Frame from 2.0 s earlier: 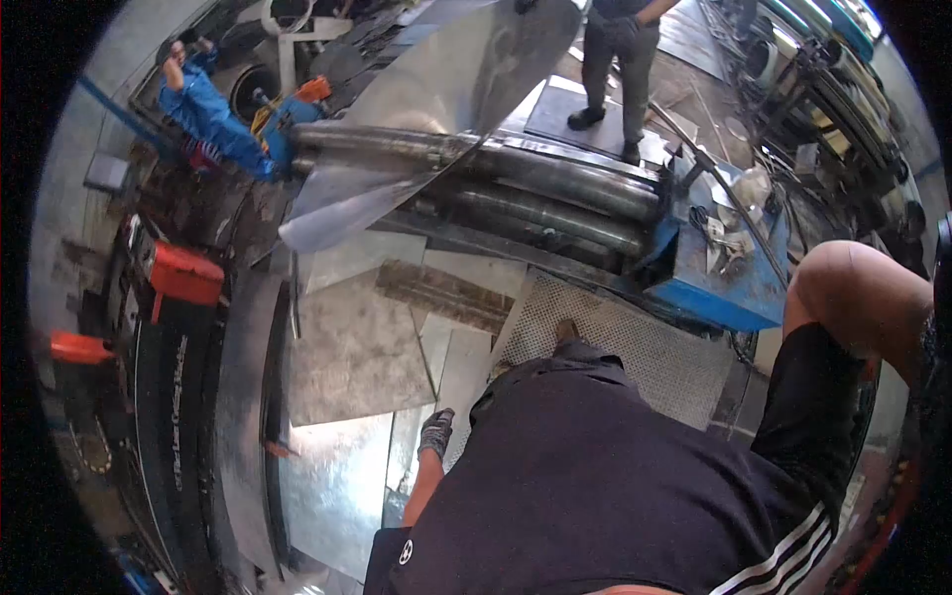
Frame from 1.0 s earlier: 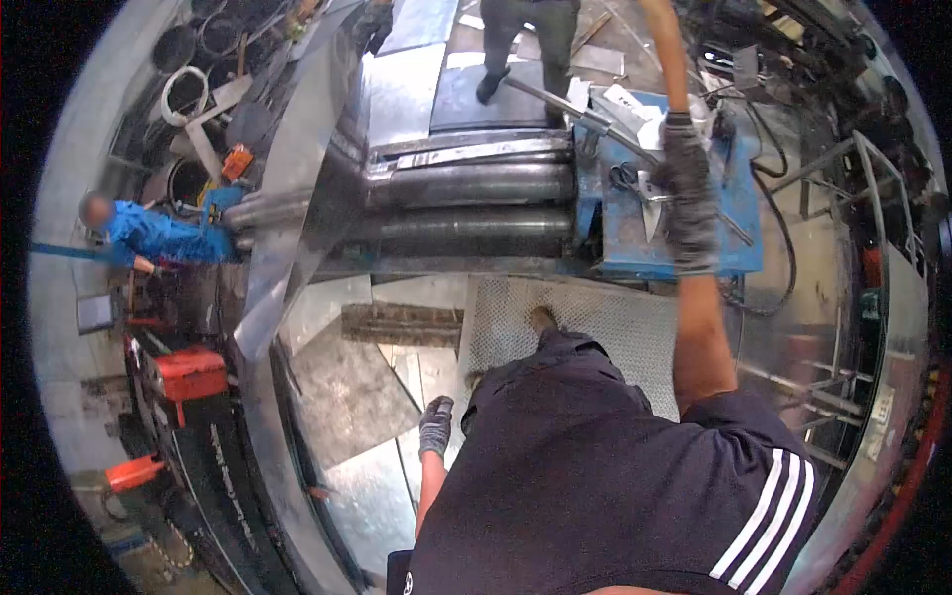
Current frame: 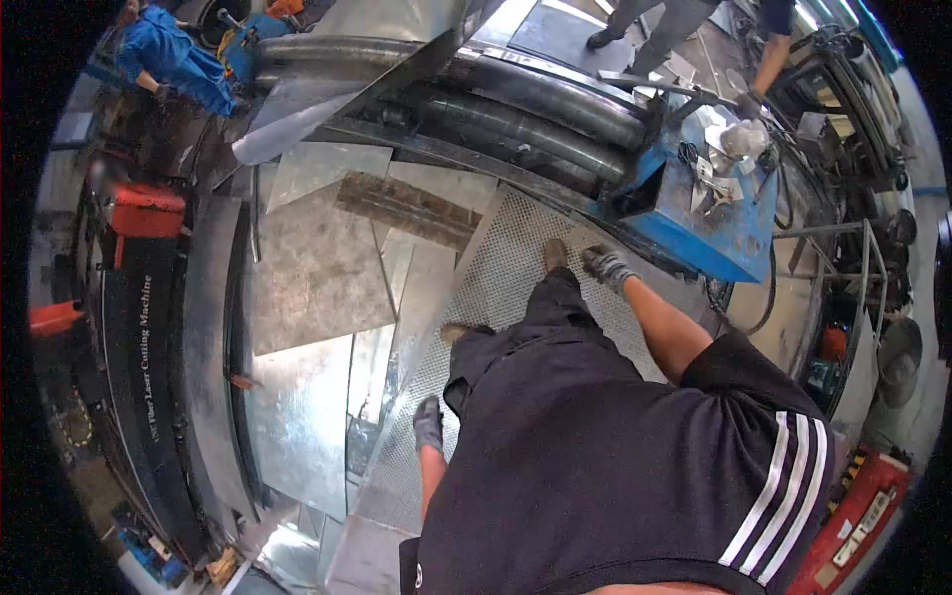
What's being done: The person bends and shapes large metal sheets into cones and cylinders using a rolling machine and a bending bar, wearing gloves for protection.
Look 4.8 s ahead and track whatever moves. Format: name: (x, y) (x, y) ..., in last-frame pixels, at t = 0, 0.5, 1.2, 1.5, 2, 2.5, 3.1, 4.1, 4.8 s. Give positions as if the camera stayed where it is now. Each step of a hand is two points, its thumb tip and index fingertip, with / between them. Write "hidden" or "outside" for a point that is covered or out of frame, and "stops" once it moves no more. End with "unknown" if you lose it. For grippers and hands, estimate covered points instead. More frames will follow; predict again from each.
left hand: (434, 395)/(436, 398) (363, 426)/(369, 426) (286, 394)/(296, 399) (229, 345)/(239, 347) (206, 344)/(214, 348) (171, 298)/(176, 306) (142, 217)/(148, 222) (150, 156)/(154, 159) (192, 164)/(195, 164)
right hand: (582, 255)/(584, 255) (496, 277)/(508, 275) (314, 246)/(322, 240) (292, 250)/(291, 249) (240, 223)/(251, 218) (207, 200)/(217, 196) (166, 162)/(175, 162) (195, 126)/(204, 128) (254, 151)/(260, 149)

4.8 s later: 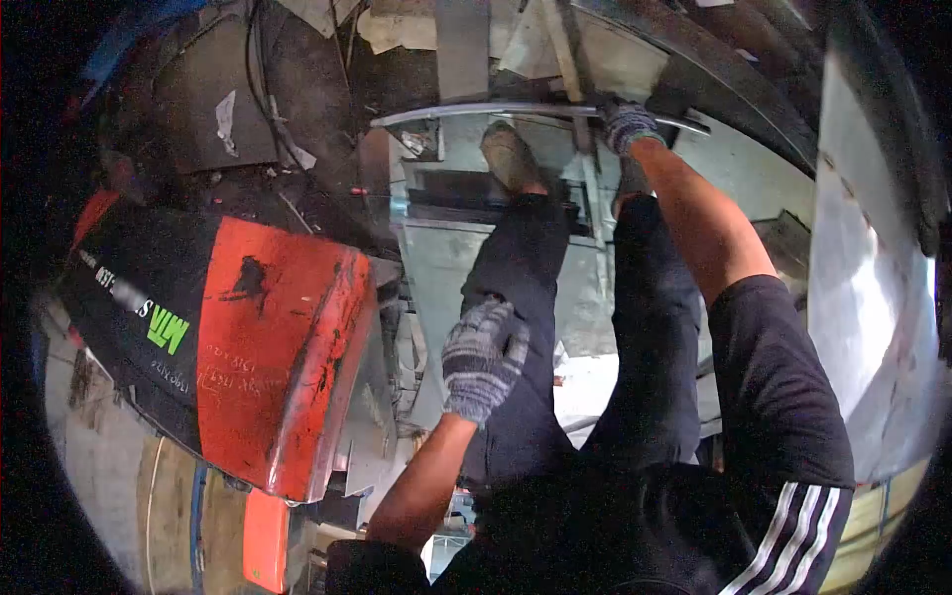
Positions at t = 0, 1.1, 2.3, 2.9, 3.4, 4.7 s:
long bent steel bar: (535, 110) (829, 507) hidden hidden hidden hidden
left hand: (522, 332)/(508, 310) (558, 526)/(538, 468) (212, 498)/(210, 431) unknown
right hand: (602, 125)/(606, 109) outside/(744, 583) unknown

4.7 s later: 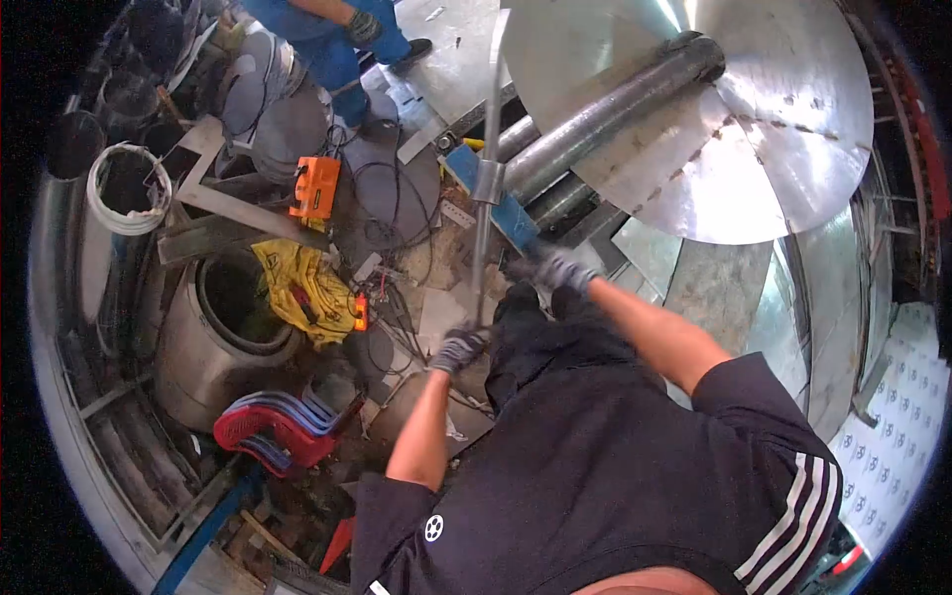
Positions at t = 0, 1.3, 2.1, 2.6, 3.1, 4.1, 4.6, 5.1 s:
long bent steel bar: (488, 171) (540, 152) (588, 127) (525, 177) (549, 200) (532, 233) (482, 221) (535, 250)
threaded adjusting screw with sleeve head: (488, 183) (485, 183) (468, 171) (457, 163) (468, 171) (457, 163) (427, 144) (468, 167)
left hand: (494, 335)/(486, 329) (390, 271)/(386, 272) (593, 184)/(600, 167) (384, 178)/(380, 173) (605, 251)/(612, 234) (536, 284)/(538, 277) (458, 107)/(451, 100) (546, 307)/(555, 295)
right hand: (518, 264)/(518, 240) (583, 228)/(624, 205) (512, 493)/(517, 487) (556, 442)/(559, 427) (544, 428)/(542, 418) (544, 417)/(546, 405) (512, 440)/(516, 437) (541, 414)/(542, 402)

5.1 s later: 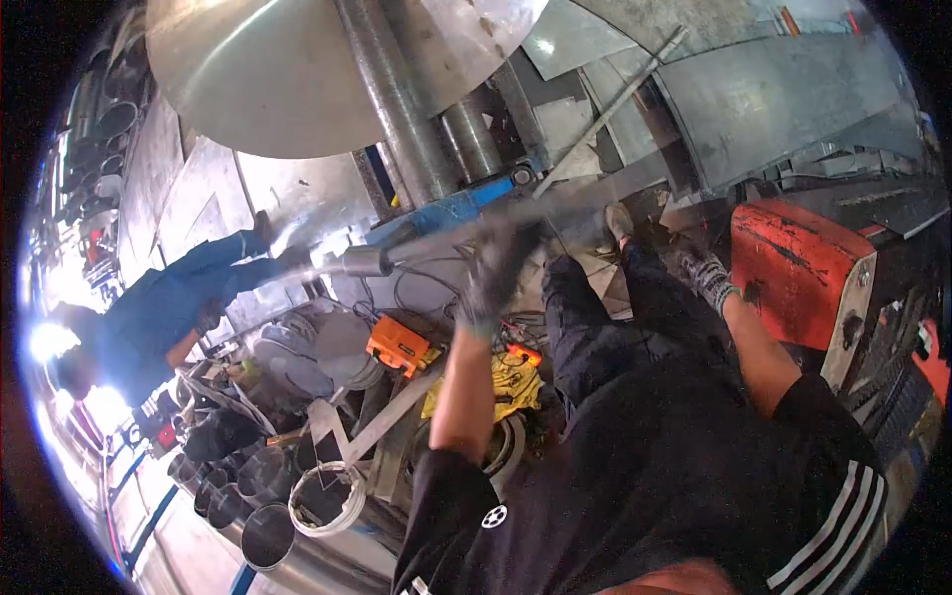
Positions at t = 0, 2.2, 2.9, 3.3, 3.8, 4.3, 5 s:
long bent steel bar: (443, 241) (381, 136) (373, 281) (399, 219) (435, 274) (417, 257) (417, 257)
left hand: (518, 248)/(512, 228) (405, 108)/(411, 103) (438, 349)/(449, 351) (436, 113)/(452, 107) (320, 217)/(307, 212) (354, 301)/(344, 298) (497, 266)/(501, 242)
right hand: (681, 273)/(672, 261) (709, 303)/(706, 286) (707, 261)/(704, 249) (726, 285)/(721, 270) (734, 306)/(731, 303) (686, 224)/(688, 204) (764, 119)/(745, 106)

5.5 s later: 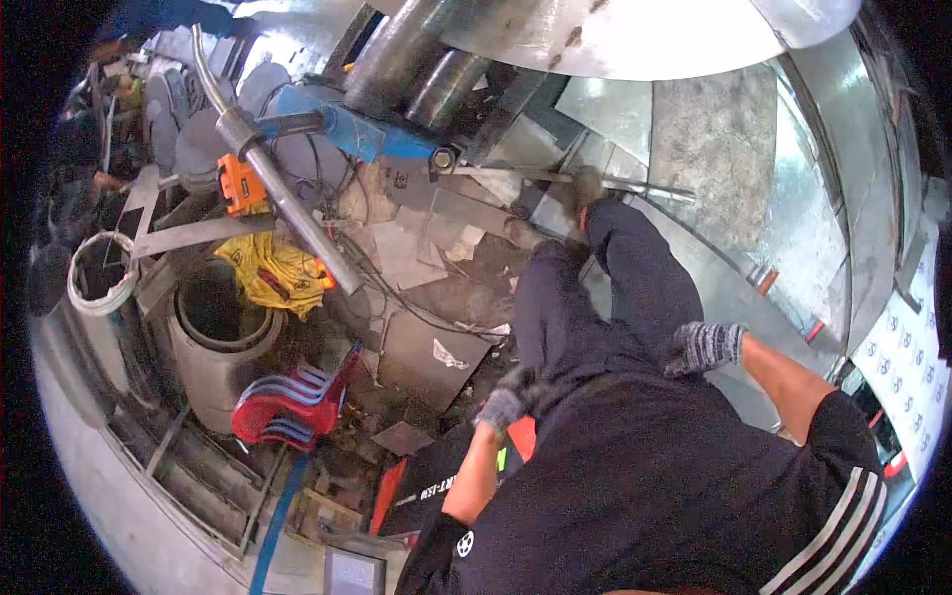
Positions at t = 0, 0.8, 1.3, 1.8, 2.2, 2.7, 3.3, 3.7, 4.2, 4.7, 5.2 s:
left hand: (545, 386)/(537, 374) (451, 152)/(442, 148) stops
right hand: (664, 357)/(661, 351) (457, 162)/(445, 161) (451, 153)/(438, 148) (456, 157)/(441, 147) (458, 145)/(453, 141) (459, 164)/(447, 158) (454, 170)/(445, 165) (452, 161)/(442, 156) (454, 154)/(443, 148) stops

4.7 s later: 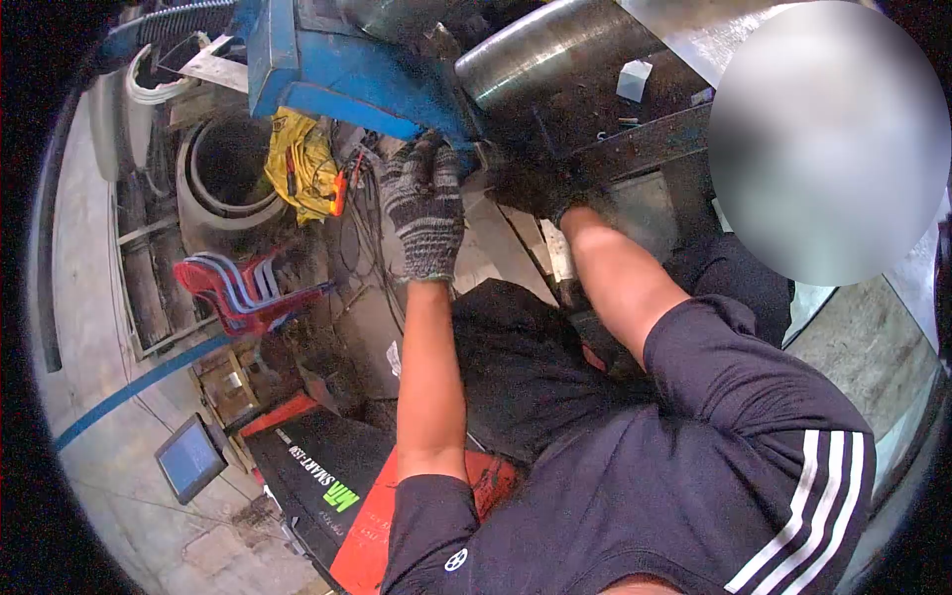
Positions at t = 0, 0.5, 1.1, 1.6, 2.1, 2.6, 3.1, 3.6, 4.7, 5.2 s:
right hand: (495, 157)/(486, 138) (501, 165)/(495, 144) (496, 173)/(488, 154) (493, 171)/(487, 157) (494, 162)/(486, 130) (497, 169)/(487, 143) (490, 169)/(486, 147) (500, 175)/(490, 148) (506, 181)/(503, 172) (495, 170)/(480, 167)

